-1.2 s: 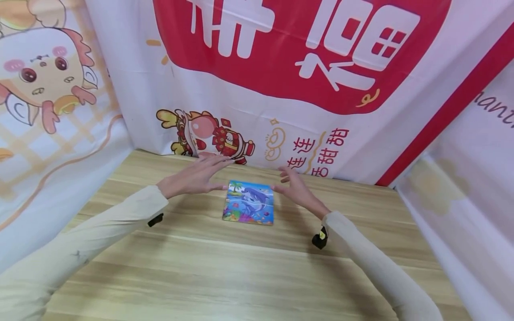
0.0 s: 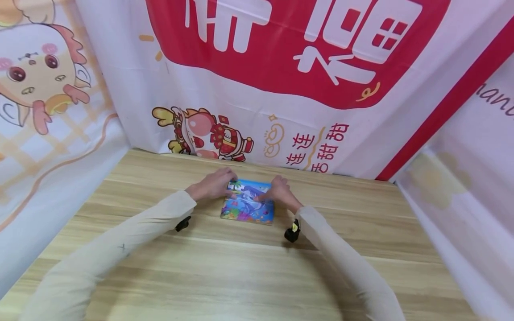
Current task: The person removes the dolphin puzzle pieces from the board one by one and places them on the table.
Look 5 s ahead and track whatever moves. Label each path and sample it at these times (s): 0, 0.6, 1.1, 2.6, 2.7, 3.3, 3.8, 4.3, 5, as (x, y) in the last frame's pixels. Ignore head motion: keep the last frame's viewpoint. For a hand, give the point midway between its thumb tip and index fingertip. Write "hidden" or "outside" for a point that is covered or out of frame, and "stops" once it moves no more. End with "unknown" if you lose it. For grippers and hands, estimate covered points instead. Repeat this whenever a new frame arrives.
palm tree corner puzzle piece: (237, 186) (237, 187) (237, 186) (227, 182) stops
left hand: (234, 188) (235, 188) (235, 188) (222, 174) (221, 176) (223, 178) (222, 177) (225, 174) (245, 180)
right hand: (262, 188) (266, 191) (264, 190) (270, 189) (275, 189) stops

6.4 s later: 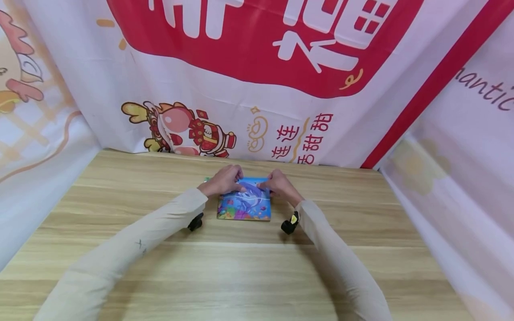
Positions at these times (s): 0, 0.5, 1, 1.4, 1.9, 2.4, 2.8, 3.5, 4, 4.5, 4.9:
blue puzzle piece with purple dolphin back: (247, 184) (247, 182) (247, 179) (235, 172) (203, 174) (191, 180) stops
left hand: (240, 183) (239, 180) (238, 173) (226, 167) (195, 169) (182, 175) (181, 176) (182, 179) (184, 172) (211, 169) (238, 180)

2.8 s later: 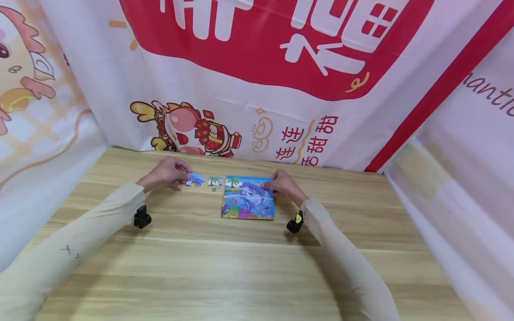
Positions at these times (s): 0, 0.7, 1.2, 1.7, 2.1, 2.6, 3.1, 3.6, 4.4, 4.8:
blue and purple corner puzzle piece: (264, 182) (264, 182) (264, 182) (264, 182) (264, 182) (264, 182) (268, 185) (267, 185) (264, 180) (251, 179)
left hand: (187, 175) (187, 177) (190, 170) (216, 169) (243, 180) (258, 187) (258, 187) (257, 183) (256, 175) (244, 173)

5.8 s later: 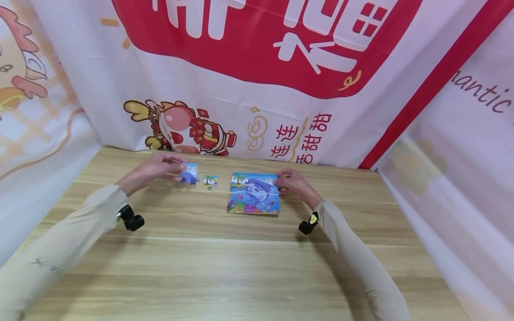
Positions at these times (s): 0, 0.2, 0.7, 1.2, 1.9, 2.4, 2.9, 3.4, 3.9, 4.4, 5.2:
blue and purple corner puzzle piece: (190, 170) (178, 172) (167, 176) stops
left hand: (182, 163) (172, 164) (161, 168) (159, 170) (159, 167) (184, 162) (215, 171) (232, 186) (236, 192) (237, 193) (235, 184)

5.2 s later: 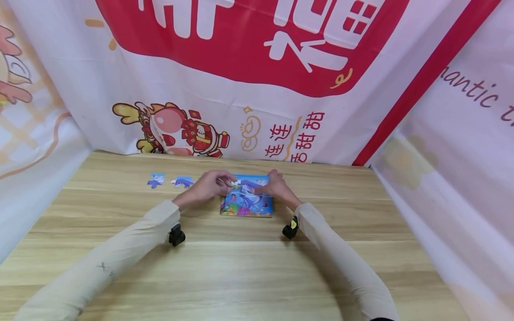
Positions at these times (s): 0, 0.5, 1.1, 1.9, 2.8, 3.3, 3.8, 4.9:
blue ocean edge puzzle piece: (234, 185) (233, 189) (234, 189) (230, 180) (199, 198) (202, 199) stops
left hand: (229, 185) (228, 191) (230, 195) (221, 178) (191, 194) (194, 199) (195, 198) (207, 192)

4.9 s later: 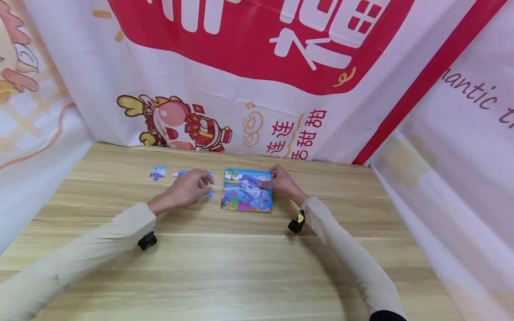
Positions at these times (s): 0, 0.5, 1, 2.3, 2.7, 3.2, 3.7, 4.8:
colorful coral corner puzzle piece: (230, 202) (230, 202) (231, 204) (229, 195) (206, 207) (202, 212) stops
left hand: (209, 186) (229, 196) (230, 196) (223, 188) (202, 197) (200, 211) (199, 210) (200, 194)

